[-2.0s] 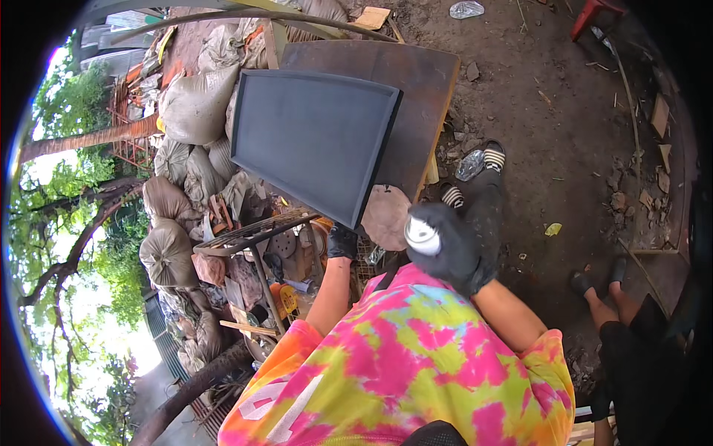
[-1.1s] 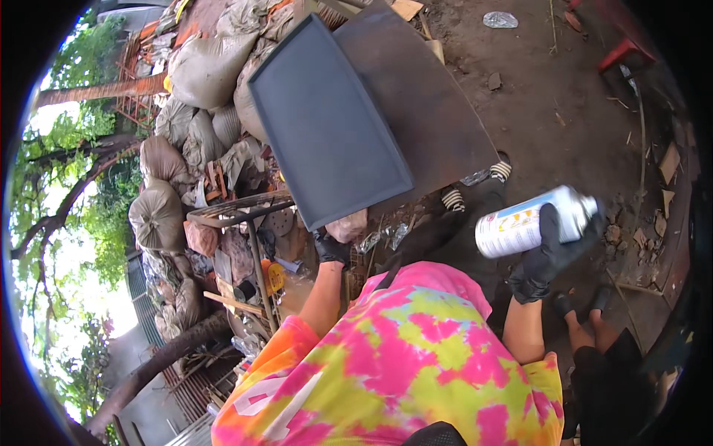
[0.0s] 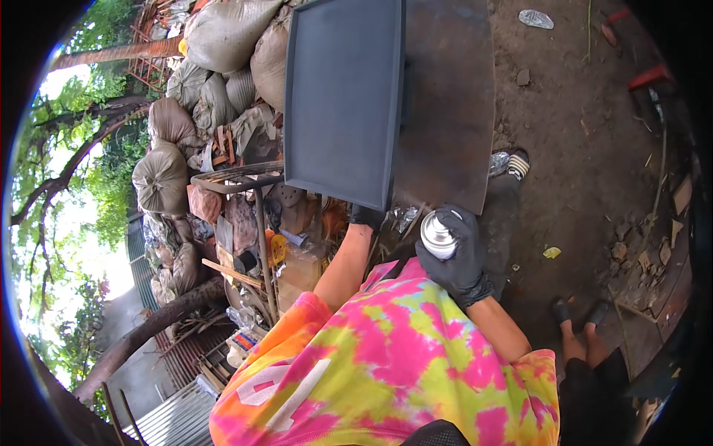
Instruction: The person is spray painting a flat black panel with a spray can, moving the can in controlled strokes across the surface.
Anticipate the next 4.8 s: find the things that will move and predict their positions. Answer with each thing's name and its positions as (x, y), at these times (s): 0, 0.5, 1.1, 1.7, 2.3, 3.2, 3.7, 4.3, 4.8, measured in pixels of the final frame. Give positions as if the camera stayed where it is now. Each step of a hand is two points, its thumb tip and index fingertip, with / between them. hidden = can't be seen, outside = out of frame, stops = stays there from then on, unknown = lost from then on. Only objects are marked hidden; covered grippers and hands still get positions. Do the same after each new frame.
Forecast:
white spray paint can: (439, 235) (461, 112) (474, 46) (516, 197) (508, 199) (513, 92) (496, 201) (497, 43) (507, 190)
brown wooden turntable board: (418, 109) (420, 102) (421, 113) (421, 111) (413, 106) (411, 110) (407, 111) (406, 110) (405, 103)
left hand: (386, 186)/(385, 169) (383, 189)/(385, 171) (365, 198)/(373, 183) (360, 185)/(368, 179) (339, 188)/(343, 184) (339, 191)/(344, 191) (339, 188)/(345, 186) (347, 189)/(353, 186) (350, 179)/(355, 176)
right hand: (422, 240)/(440, 216) (442, 111)/(462, 77) (456, 40)/(474, 8) (528, 182)/(557, 149) (488, 205)/(518, 169) (490, 87)/(516, 47) (475, 214)/(498, 175) (479, 31)/outside (496, 202)/(508, 154)

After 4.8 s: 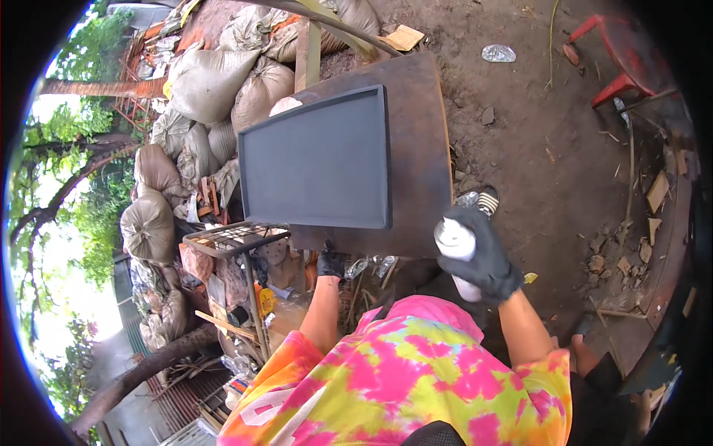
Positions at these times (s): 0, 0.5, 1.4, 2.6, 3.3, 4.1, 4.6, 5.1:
white spray paint can: (458, 251) (505, 298) (416, 294) (374, 277) (301, 270) (367, 280) (322, 246) (284, 257)
black rectangular rimmed panel: (317, 162) (345, 143) (364, 125) (364, 127) (362, 114) (360, 128) (360, 124) (356, 131)
brown wooden turntable board: (373, 162) (379, 170) (371, 173) (373, 188) (354, 171) (365, 189) (371, 184) (364, 182)
round pinkish cloth bundle: (285, 106) (291, 95) (414, 68) (412, 95) hidden hidden (279, 117) (285, 152)
left hand: (326, 238)/(332, 234) (335, 226)/(339, 213) (309, 232)/(312, 225) (326, 224)/(332, 219) (378, 243)/(378, 237) (376, 246)/(379, 237) (386, 243)/(390, 242) (341, 264)/(342, 258)
right hand: (450, 262)/(458, 220) (586, 257)/(599, 246) (414, 297)/(403, 274) (384, 281)/(352, 261) (315, 275)/(281, 258) (376, 284)/(348, 262) (333, 251)/(301, 229) (297, 263)/(266, 247)

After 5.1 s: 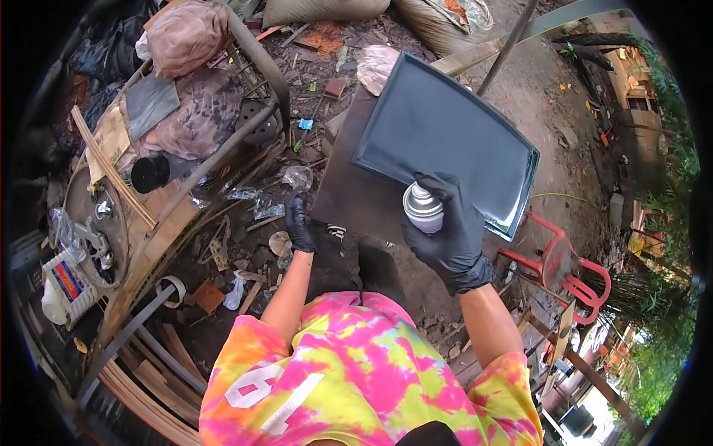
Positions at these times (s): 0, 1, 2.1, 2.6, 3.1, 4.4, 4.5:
white spray paint can: (423, 209) (465, 300) (446, 266) (461, 303) (479, 244) (495, 322) (493, 320)
black rectangular rimmed panel: (448, 143) (445, 162) (465, 156) (466, 166) (459, 144) (442, 141) (441, 140)
brown wooden turntable board: (401, 167) (420, 177) (406, 159) (403, 168) (401, 164) (399, 179) (398, 177)
round pinkish cloth bundle: (379, 69) (334, 113) (343, 193) (385, 238) (422, 251) (427, 245) (425, 246)
left hand: (297, 201)/(300, 194) (358, 253)/(357, 246) (400, 253)/(398, 243) (352, 203)/(338, 182) (370, 226)/(367, 216) (354, 213)/(360, 216) (353, 211)/(358, 214)
right hand: (412, 220)/(422, 181) (444, 301)/(471, 281) (424, 270)/(453, 242) (447, 304)/(470, 283) (467, 243)/(487, 217) (498, 322)/(526, 312) (489, 319)/(516, 307)

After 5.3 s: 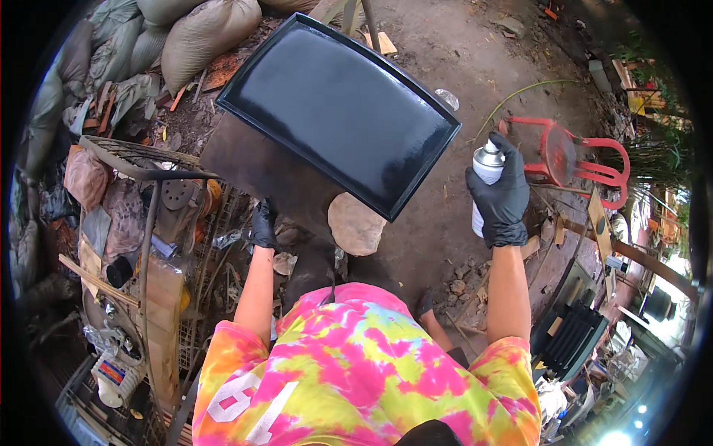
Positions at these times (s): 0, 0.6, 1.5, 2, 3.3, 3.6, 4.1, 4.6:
white spray paint can: (487, 178) (469, 250) (436, 134) (431, 171) (458, 130) (453, 167) (440, 199) (443, 210)
black rectangular rimmed panel: (338, 111) (337, 112) (342, 125) (335, 124) (324, 112) (322, 111) stops
brown wooden turntable board: (312, 156) (309, 151) (322, 141) (337, 150) (325, 158) (319, 155) (318, 151) (314, 148)
round pinkish cloth bundle: (356, 222) (337, 226) (246, 196) (223, 154) (254, 51) hidden hidden hidden
left hand: (265, 197)/(271, 194) (281, 207)/(284, 201) (221, 242)/(217, 234) (295, 249)/(297, 240) (258, 238)/(252, 232) (249, 221)/(249, 214) (241, 190)/(254, 188) (259, 199)/(262, 195)
right hand: (472, 171)/(491, 142) (452, 243)/(485, 209) (420, 127)/(431, 91) (408, 168)/(419, 124) (441, 117)/(456, 83) (435, 160)/(444, 122) (425, 194)/(441, 156) (425, 203)/(442, 164)

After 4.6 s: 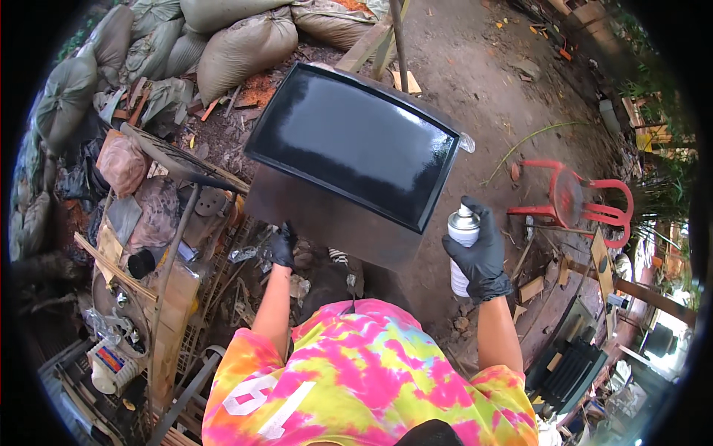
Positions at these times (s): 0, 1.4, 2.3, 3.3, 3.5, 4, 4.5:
white spray paint can: (462, 243) (457, 123) (449, 193) (499, 129) (560, 161) (428, 220) (415, 215)
black rectangular rimmed panel: (354, 139) (369, 138) (366, 138) (363, 139) (364, 137) (367, 137) (371, 138)
brown wooden turntable board: (343, 178) (353, 164) stops
round pinkish cloth bundle: hidden (439, 108) (444, 125) (443, 124) (442, 124) (448, 131) (450, 141)
left hand: (287, 220)/(289, 216) (270, 207)/(263, 197) (260, 192)/(247, 186) (277, 235)/(272, 229) (294, 227)/(303, 219) (291, 218)/(297, 211) (285, 212)/(292, 206)
right hand: (448, 236)/(465, 203) (442, 111)/(453, 82) (435, 193)/(438, 159) (488, 112)/(509, 87) (572, 141)/(582, 132) (420, 226)/(424, 193) (406, 220)/(409, 193)

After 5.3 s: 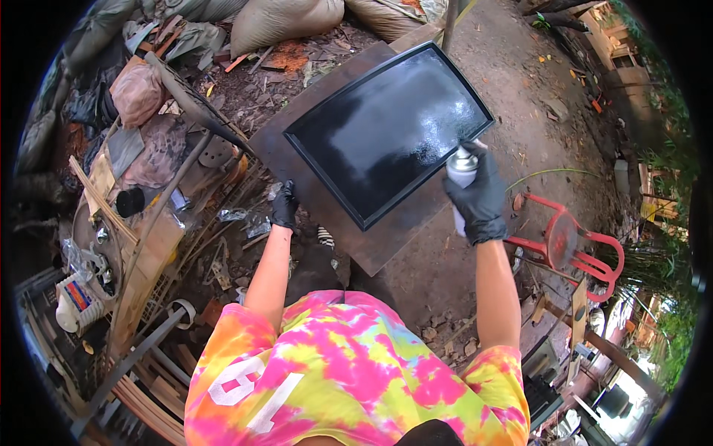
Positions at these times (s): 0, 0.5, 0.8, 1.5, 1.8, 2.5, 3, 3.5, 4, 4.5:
white spray paint can: (461, 178) (415, 209) (486, 154) (426, 201) (502, 259) (463, 269) (434, 248) (398, 249) (508, 222) (462, 242)
black rectangular rimmed panel: (390, 130) (390, 130) (385, 129) (386, 124) (388, 124) (378, 129) (379, 145) stops
round pinkish cloth bundle: (477, 146) (469, 156) (460, 158) (467, 153) (459, 105) (354, 105) (273, 118) (269, 129) stops
left hand: (287, 181)/(292, 175) (282, 178)/(283, 175) (264, 154)/(249, 145) (267, 141)/(255, 124) (273, 195)/(267, 190) (282, 188)/(268, 163) (334, 244)/(326, 224) (343, 245)/(342, 232) stops
right hand: (450, 176)/(464, 147) (408, 215)/(413, 185) (474, 144)/(492, 119) (421, 204)/(437, 171) (502, 240)/(532, 223) (458, 252)/(489, 231) (422, 239)/(442, 216) (393, 254)/(403, 224) (527, 199)/(545, 192) (466, 225)/(488, 201)

